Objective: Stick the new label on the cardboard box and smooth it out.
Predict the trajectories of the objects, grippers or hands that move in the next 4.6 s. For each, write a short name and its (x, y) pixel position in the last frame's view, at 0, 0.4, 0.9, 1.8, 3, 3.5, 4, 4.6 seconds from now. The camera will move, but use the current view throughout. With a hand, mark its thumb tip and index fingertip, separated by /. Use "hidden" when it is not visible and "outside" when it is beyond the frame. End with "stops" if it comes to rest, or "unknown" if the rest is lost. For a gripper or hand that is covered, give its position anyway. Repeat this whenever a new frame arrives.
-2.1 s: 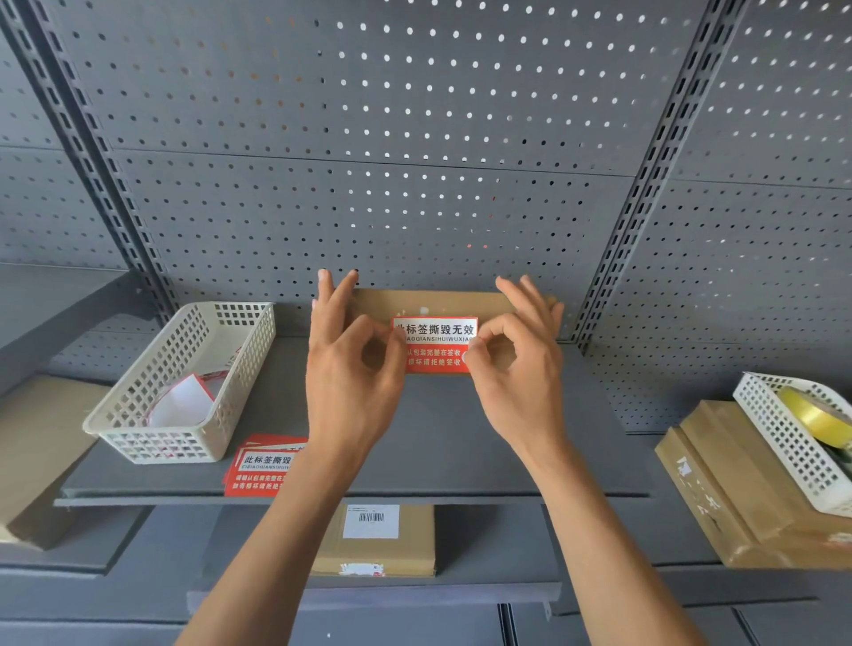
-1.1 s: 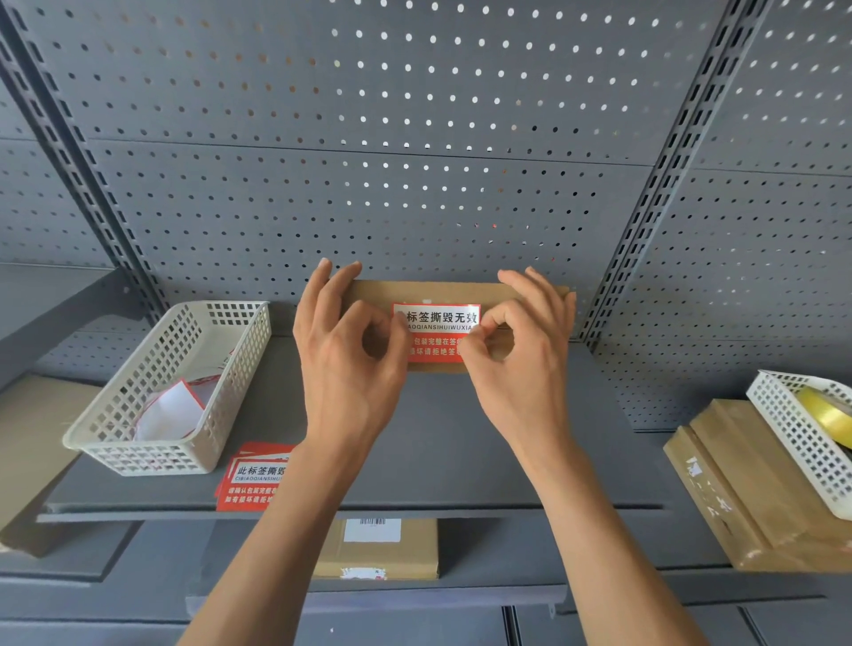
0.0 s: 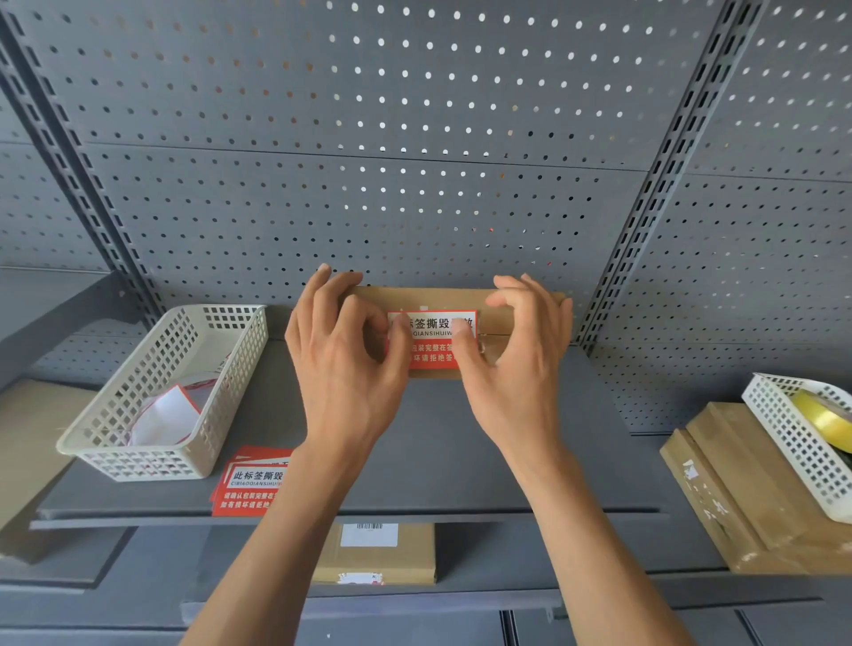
red and white label sticker: (433, 341) (431, 328) (431, 315) (431, 314) (433, 305) (435, 300) (439, 297) (450, 298)
large flat brown cardboard box: (446, 332) (442, 319) (438, 312) (438, 311) (441, 306) (442, 305) (444, 304) (457, 305)
left hand: (398, 316)/(380, 335) (419, 294)/(384, 309) (397, 282)/(384, 287) (392, 277)/(380, 276) (408, 281)/(376, 269) (431, 294)/(387, 265) (412, 293)/(396, 258) (420, 303)/(402, 260)
right hand: (464, 320)/(487, 307) (438, 289)/(480, 278) (460, 276)/(479, 271) (483, 275)/(478, 266) (485, 267)/(482, 256) (452, 274)/(479, 252) (489, 267)/(494, 248) (503, 280)/(532, 257)

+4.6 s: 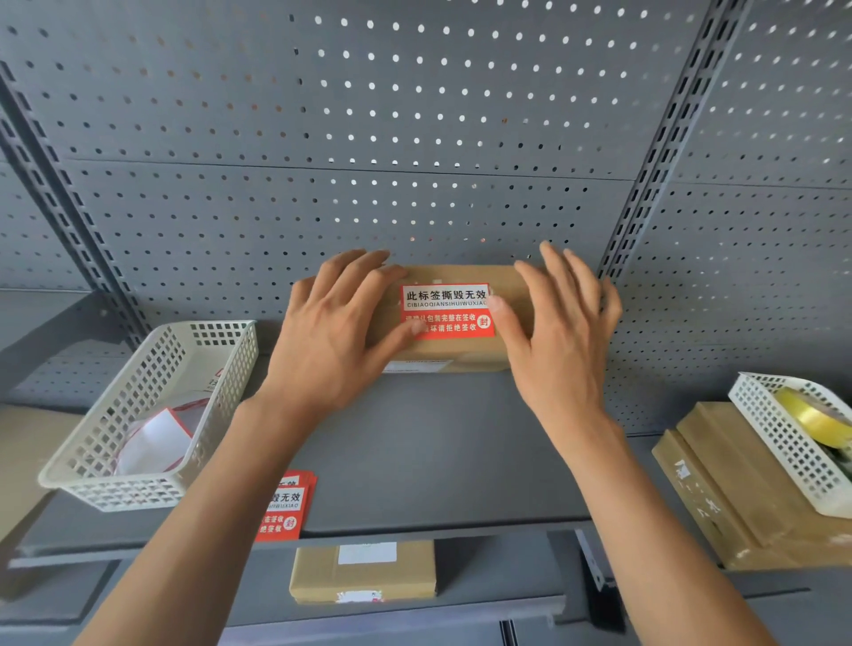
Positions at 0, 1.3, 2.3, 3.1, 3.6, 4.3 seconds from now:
left hand: (418, 317)/(398, 274) (409, 290)/(399, 264) (448, 334)/(392, 277) (429, 300)/(385, 286) (412, 289)/(384, 288) (398, 291)/(383, 289)
right hand: (500, 292)/(527, 268) (490, 275)/(503, 255) (454, 304)/(486, 269) (448, 287)/(482, 265) (511, 287)/(511, 254) (501, 293)/(509, 274)

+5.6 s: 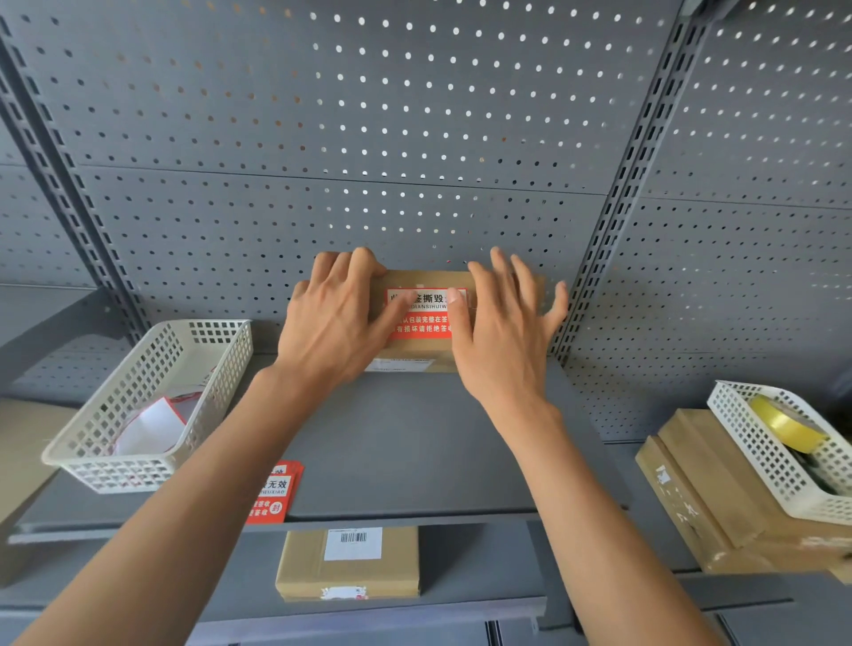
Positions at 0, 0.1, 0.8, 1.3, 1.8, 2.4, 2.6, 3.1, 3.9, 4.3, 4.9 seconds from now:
left hand: (412, 293)/(374, 284) (414, 300)/(373, 283) (427, 334)/(377, 279) (397, 313)/(373, 282) (409, 297)/(371, 289) (406, 296)/(371, 288) (412, 296)/(371, 286) (374, 283)/(370, 287) (430, 331)/(376, 280) (404, 312)/(373, 282) (397, 279)/(372, 269)
right hand: (462, 290)/(479, 273) (464, 293)/(479, 272) (435, 308)/(461, 267) (491, 303)/(516, 270) (440, 285)/(472, 251) (466, 292)/(485, 269) (458, 293)/(483, 275) (487, 292)/(485, 275) (436, 324)/(464, 271) (474, 316)/(469, 280) (465, 281)/(470, 268)

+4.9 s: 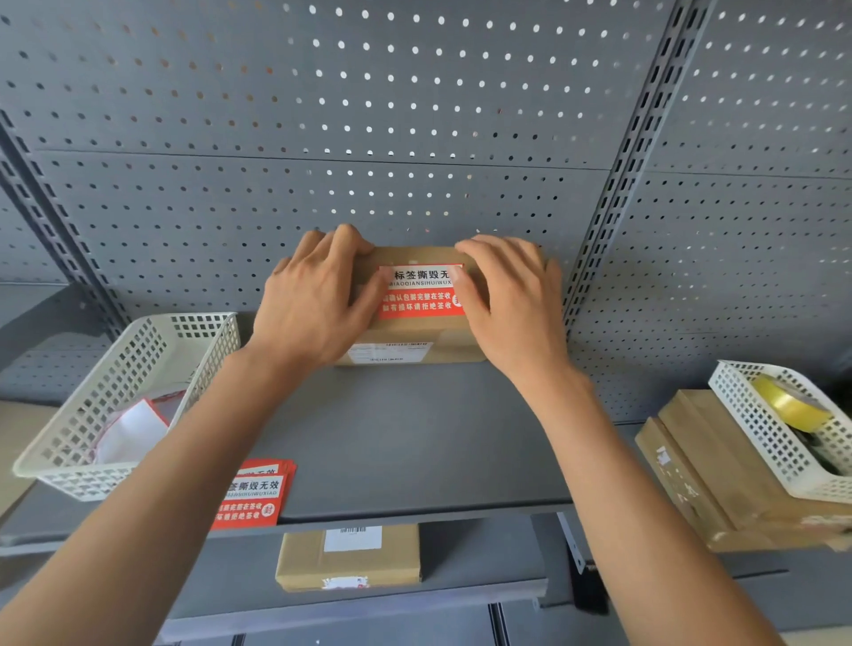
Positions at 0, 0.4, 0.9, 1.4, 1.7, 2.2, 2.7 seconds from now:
red and white label sticker: (422, 292) (423, 311) (418, 380) (416, 433) (411, 445) (406, 460) (407, 463)
large flat brown cardboard box: (426, 306) (429, 313) (426, 363) (420, 381) (413, 383) (409, 386) (410, 390)
left hand: (386, 268)/(359, 258) (408, 340)/(364, 272) (375, 424)/(355, 336) (366, 464)/(358, 396) (358, 458)/(353, 415) (352, 464)/(347, 435) (366, 444)/(351, 434)
right hand: (460, 268)/(465, 253) (472, 303)/(472, 262) (460, 410)/(472, 336) (462, 446)/(475, 392) (475, 440)/(466, 411) (487, 459)/(467, 425) (482, 451)/(462, 425)

